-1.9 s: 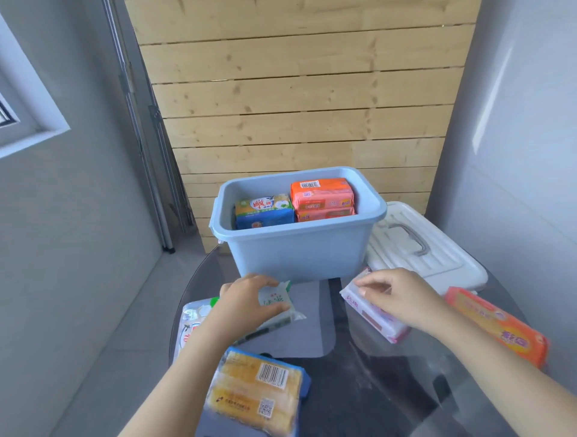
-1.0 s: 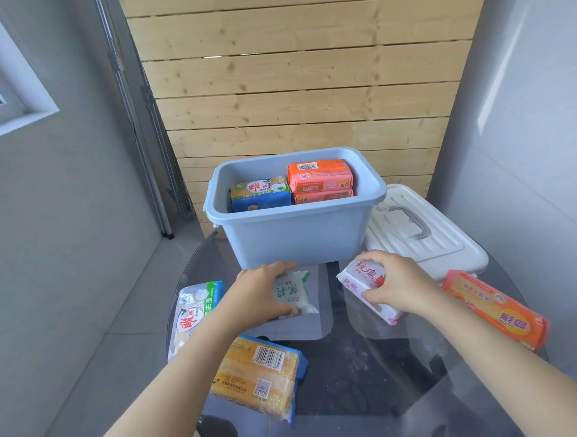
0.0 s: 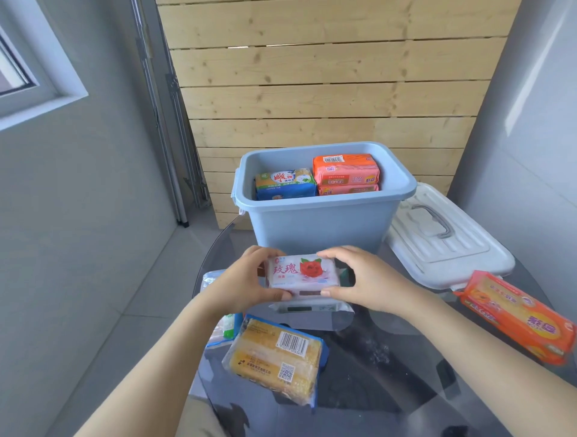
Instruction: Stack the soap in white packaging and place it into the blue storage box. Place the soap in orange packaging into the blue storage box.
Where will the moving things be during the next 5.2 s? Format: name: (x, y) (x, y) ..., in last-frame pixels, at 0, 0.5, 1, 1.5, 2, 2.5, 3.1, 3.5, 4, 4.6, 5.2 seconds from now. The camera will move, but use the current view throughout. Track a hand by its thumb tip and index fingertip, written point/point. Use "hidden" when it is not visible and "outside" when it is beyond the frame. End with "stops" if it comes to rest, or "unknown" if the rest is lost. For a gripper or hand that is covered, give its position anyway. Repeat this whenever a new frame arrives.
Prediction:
white soap pack with green print: (308, 305) (311, 306) (317, 311) (354, 247) (369, 184) hidden hidden hidden hidden hidden hidden
white soap pack with red rose: (303, 273) (311, 275) (312, 278) (350, 205) (357, 163) (350, 188) (359, 192) (356, 187) stops
orange soap pack with yellow label: (518, 315) (518, 315) (518, 315) (518, 315) (518, 315) (518, 315) (518, 315) (518, 315) (518, 315) (521, 310) (369, 198)
left hand: (293, 296)/(287, 255) (298, 300)/(300, 252) (297, 311)/(303, 258) (328, 249)/(336, 177) (347, 191)/(348, 157) (341, 185)/(351, 169) (354, 170)/(356, 189) (379, 164)/(383, 170) (477, 257)/(494, 251) (483, 275)/(488, 273) (345, 177)/(331, 161)
right hand: (320, 290)/(315, 249) (336, 304)/(323, 256) (329, 314)/(327, 263) (376, 246)/(374, 183) (381, 179)/(367, 141) (365, 194)/(351, 171) (359, 158)/(365, 189) (413, 153)/(392, 160) (503, 287)/(497, 271) (499, 321)/(486, 265) (360, 227)/(354, 163)

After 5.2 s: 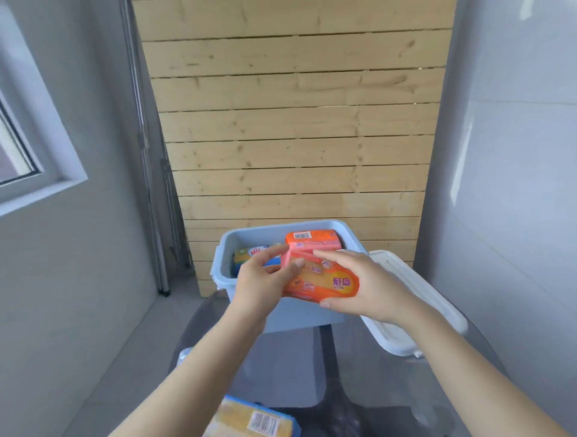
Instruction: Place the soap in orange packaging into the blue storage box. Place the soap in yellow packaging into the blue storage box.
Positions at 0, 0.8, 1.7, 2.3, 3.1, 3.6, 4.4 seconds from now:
orange soap pack with yellow label: (320, 277) (262, 247) stops
yellow soap pack with barcode: (252, 422) (252, 422) (252, 422) outside (244, 362) (240, 358) (264, 248)
blue, green and white soap pack: (185, 357) (185, 357) (185, 357) (199, 367) (234, 379) (253, 389) (273, 275)
left hand: (302, 258)/(292, 244) (252, 233)/(247, 233) (237, 306)/(241, 307) (209, 376)/(215, 389) (211, 335)/(223, 337) (212, 341)/(222, 355) (239, 236)/(235, 258)
right hand: (317, 301)/(309, 246) (256, 254)/(253, 231) (253, 337)/(251, 318) outside/(225, 395) (235, 376)/(236, 325) (253, 351)/(262, 338) (282, 229)/(276, 229)

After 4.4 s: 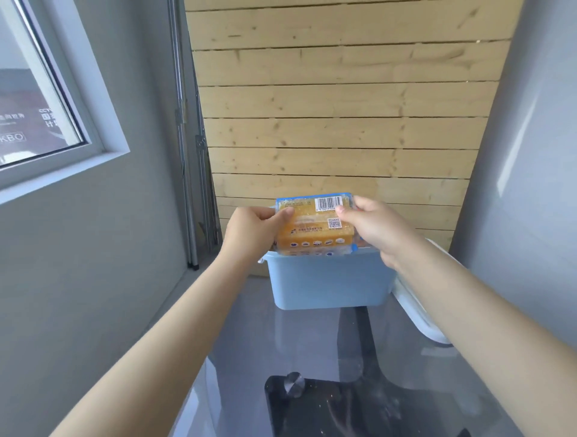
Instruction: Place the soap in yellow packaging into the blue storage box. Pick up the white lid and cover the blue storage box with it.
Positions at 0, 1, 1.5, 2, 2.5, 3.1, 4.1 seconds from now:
yellow soap pack with barcode: (315, 223) (308, 243) (316, 241) stops
white lid with gray handle: (427, 306) (427, 306) (427, 306) (427, 306) (438, 284) (510, 270) (343, 196)
left hand: (291, 208)/(284, 231) (300, 235)/(294, 234) (311, 217)/(302, 233) (418, 289)/(435, 294) (424, 306)/(416, 289) (478, 290)/(462, 261) (298, 190)/(268, 186)
right hand: (334, 204)/(326, 205) (318, 239)/(321, 226) (328, 227)/(329, 221) (444, 301)/(438, 292) (458, 305)/(484, 290) (549, 313)/outside (412, 204)/(412, 192)

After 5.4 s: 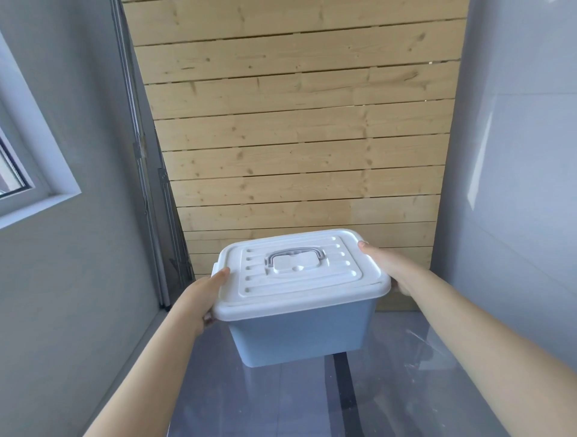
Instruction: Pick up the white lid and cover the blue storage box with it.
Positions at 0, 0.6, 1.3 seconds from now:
left hand: (228, 267)/(231, 281) (221, 271)/(204, 284) (221, 255)/(216, 268)
right hand: (356, 241)/(365, 255) (364, 243)/(382, 257) (370, 253)/(379, 249)

